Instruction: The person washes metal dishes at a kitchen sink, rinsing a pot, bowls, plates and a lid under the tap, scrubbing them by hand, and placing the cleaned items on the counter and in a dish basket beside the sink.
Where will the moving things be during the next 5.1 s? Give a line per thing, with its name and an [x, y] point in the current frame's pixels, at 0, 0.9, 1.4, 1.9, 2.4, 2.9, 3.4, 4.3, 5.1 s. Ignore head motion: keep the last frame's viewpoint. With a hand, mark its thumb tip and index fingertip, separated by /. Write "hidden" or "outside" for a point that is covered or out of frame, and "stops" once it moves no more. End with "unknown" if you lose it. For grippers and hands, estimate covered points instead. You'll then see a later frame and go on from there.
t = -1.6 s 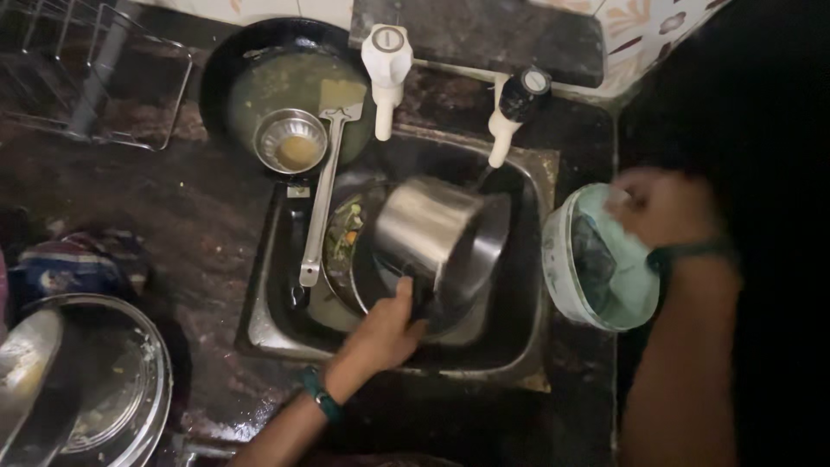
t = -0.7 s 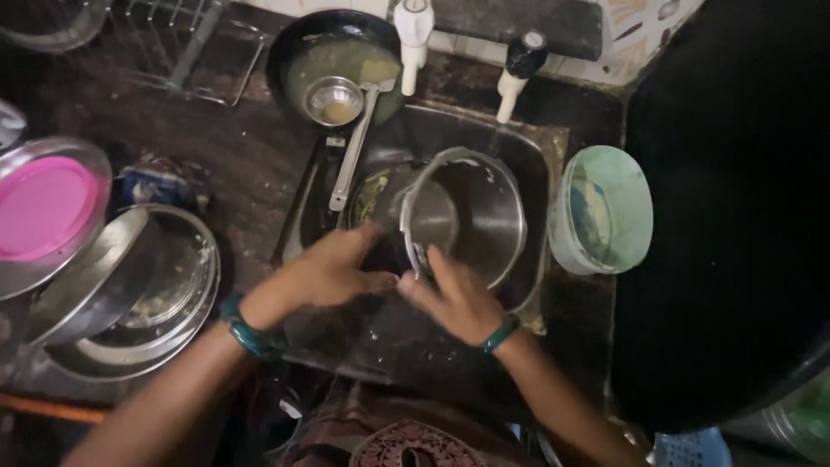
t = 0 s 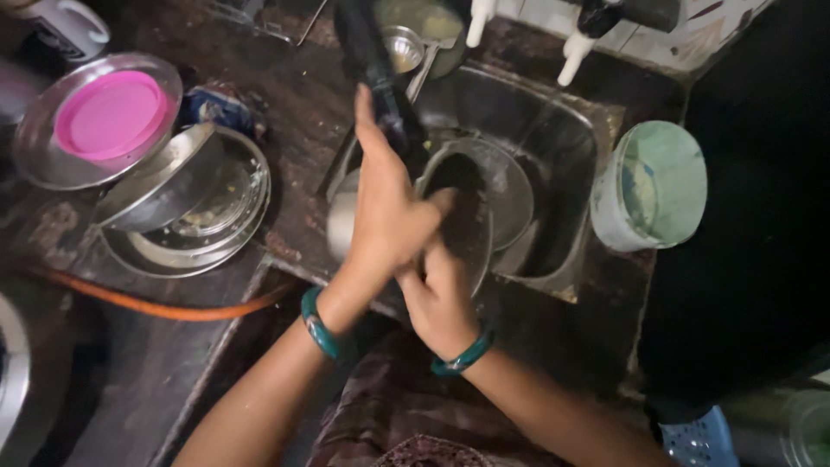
steel pressure cooker with black handle: [428, 223] [442, 227] [446, 224] [443, 227] [445, 223] [448, 216] [437, 226] [446, 225] [437, 218]
left hand: [448, 188]/[354, 85] [434, 159]/[452, 132] [442, 159]/[461, 130] [440, 168]/[456, 121] [432, 164]/[427, 101] [440, 149]/[432, 92] [440, 199]/[479, 157] [454, 173]/[490, 149] [437, 160]/[476, 138]
right hand: [400, 267]/[403, 245] [468, 280]/[452, 255] [419, 289]/[420, 264] [419, 296]/[421, 299] [386, 277]/[378, 264] [413, 251]/[409, 265] [384, 300]/[411, 293] [427, 304]/[426, 283] [407, 298]/[416, 265]

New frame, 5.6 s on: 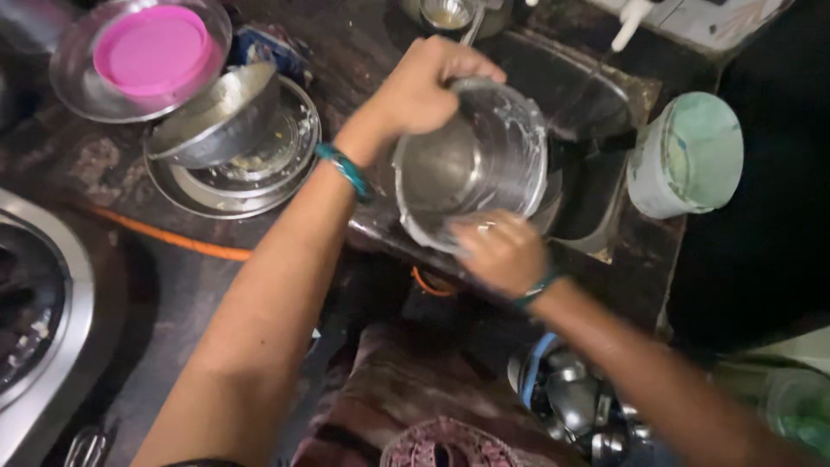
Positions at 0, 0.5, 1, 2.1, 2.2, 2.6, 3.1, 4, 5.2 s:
steel pressure cooker with black handle: [469, 162] [486, 169] [506, 182] [513, 182] [505, 175] [506, 178] [508, 177] [513, 176] [482, 141]
left hand: [452, 98]/[493, 75] [454, 117]/[499, 77] [523, 135]/[563, 119] [524, 132]/[570, 120] [504, 119]/[550, 101] [485, 119]/[529, 97] [496, 110]/[537, 87] [531, 128]/[571, 114] [515, 194]/[516, 169]
right hand: [451, 243]/[451, 227] [453, 251]/[462, 217] [475, 249]/[464, 258] [461, 208]/[464, 203] [432, 191]/[426, 177] [434, 168]/[436, 143] [446, 189]/[448, 162] [448, 187]/[447, 173] [680, 103]/[621, 111]

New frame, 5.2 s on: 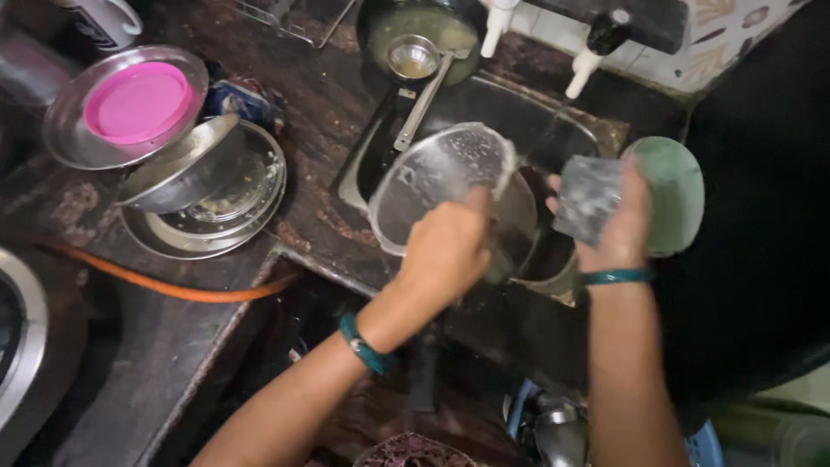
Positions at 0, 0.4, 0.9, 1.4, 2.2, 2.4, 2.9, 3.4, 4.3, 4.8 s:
steel pressure cooker with black handle: [438, 188] [489, 216] [482, 215] [488, 240] [540, 287] [561, 275] [497, 243] [488, 248] [487, 268] [485, 293]
gray scrubbing pad: [587, 198] [479, 224] [476, 173] hidden hidden hidden hidden [467, 202] [540, 223] [536, 229]
left hand: [472, 240]/[473, 215] [449, 200]/[453, 219] [445, 196]/[454, 217] [436, 216]/[436, 248] [533, 360]/[501, 332] [504, 333]/[508, 316] [438, 221]/[447, 254] [435, 219]/[445, 244] [438, 226]/[436, 256] [422, 298]/[420, 312]
right hand: [632, 151]/[579, 157] [477, 242]/[483, 196] [470, 197]/[475, 179] [509, 165]/[497, 177] [554, 225]/[535, 225] [626, 215]/[598, 205] [432, 293]/[460, 239] [474, 226]/[481, 196] [520, 223]/[520, 208] [515, 238]/[497, 245]

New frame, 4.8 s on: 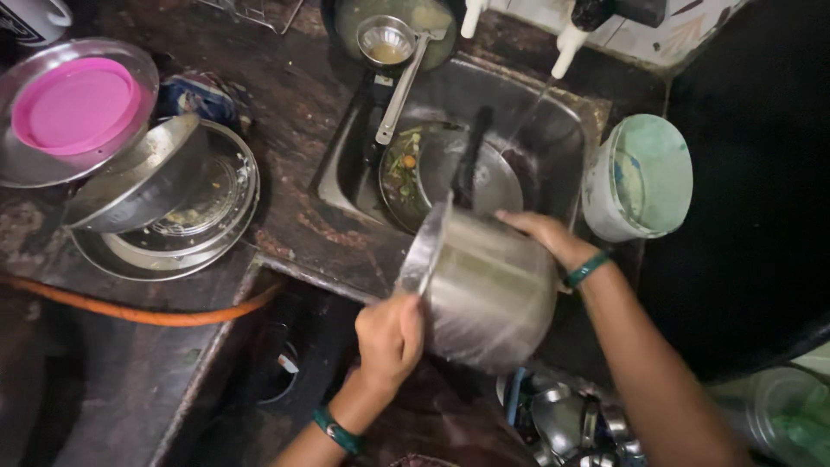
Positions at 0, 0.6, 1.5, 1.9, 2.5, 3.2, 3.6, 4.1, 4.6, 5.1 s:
steel pressure cooker with black handle: [480, 285] [492, 289] [440, 258] [436, 259] [476, 253] [405, 226] [405, 219] [411, 213] [492, 158] [480, 152]
gray scrubbing pad: [528, 217] [522, 222] [498, 248] hidden hidden [662, 272] [517, 246] [515, 295] hidden hidden
left hand: [416, 297]/[414, 310] [458, 238]/[448, 255] [356, 231]/[375, 248] [357, 226]/[377, 236] [450, 220]/[435, 233] [464, 265]/[457, 269] [449, 275]/[442, 279] [447, 280]/[432, 278] [407, 204]/[400, 165] [187, 227]/[159, 207]
right hand: [502, 224]/[483, 233] [521, 236]/[508, 231] [494, 283]/[492, 226] [504, 247]/[504, 189] [529, 207]/[497, 207] [704, 276]/[696, 253] [531, 238]/[534, 252] [494, 266]/[499, 299] [518, 250]/[528, 260] [458, 202]/[460, 210]

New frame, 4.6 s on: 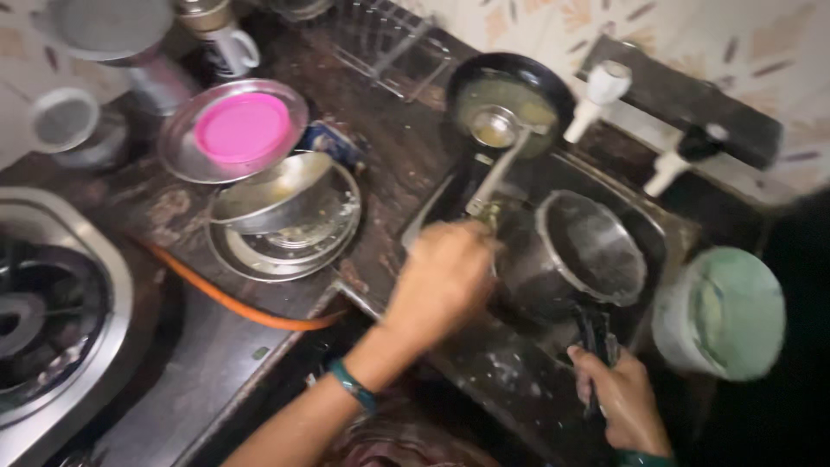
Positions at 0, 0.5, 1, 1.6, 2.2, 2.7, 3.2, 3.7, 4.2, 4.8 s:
steel pressure cooker with black handle: [573, 257] [560, 244] [569, 251] stops
gray scrubbing pad: hidden hidden hidden [740, 301] [543, 256] hidden hidden hidden hidden hidden
wide metal bowl: [272, 195] [281, 197] [471, 287] [487, 321] [483, 303] [501, 276] [481, 295] stops
left hand: [486, 280]/[491, 246] [291, 243]/[277, 223] [418, 260]/[416, 264] [444, 296]/[445, 262] [493, 237]/[520, 221] [498, 249]/[515, 203] [472, 280]/[497, 233] [482, 245]/[512, 228] [465, 271]/[498, 230] [447, 260]/[493, 234]
right hand: [576, 349]/[584, 361] [523, 282]/[523, 289] [744, 292]/[770, 269] [733, 298]/[750, 282] [517, 307]/[524, 293] [470, 364]/[481, 363] [443, 363]/[441, 339] [440, 372]/[433, 344] [453, 357]/[458, 346] [442, 353]/[454, 324]

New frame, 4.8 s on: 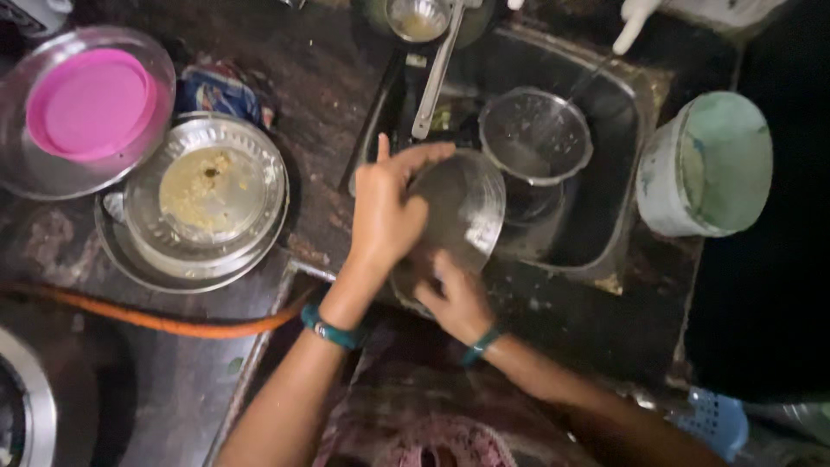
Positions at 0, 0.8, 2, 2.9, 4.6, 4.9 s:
gray scrubbing pad: hidden hidden [491, 159] hidden [717, 144] hidden
wide metal bowl: [450, 223] [448, 230] [469, 212] [459, 231] [446, 202] hidden
steel plate with yellow food residue: [206, 191] [206, 191] [206, 191] [206, 191] [237, 192] [453, 174]
left hand: [401, 196]/[444, 150] [418, 182]/[449, 138] [447, 165]/[447, 191] [389, 206]/[394, 231] [210, 252]/[180, 234] [407, 211]/[381, 181]
right hand: [425, 288]/[429, 255] [444, 220]/[443, 210] [501, 175]/[479, 150] [499, 145]/[482, 155] [721, 135]/[753, 124] [677, 150]/[674, 142]

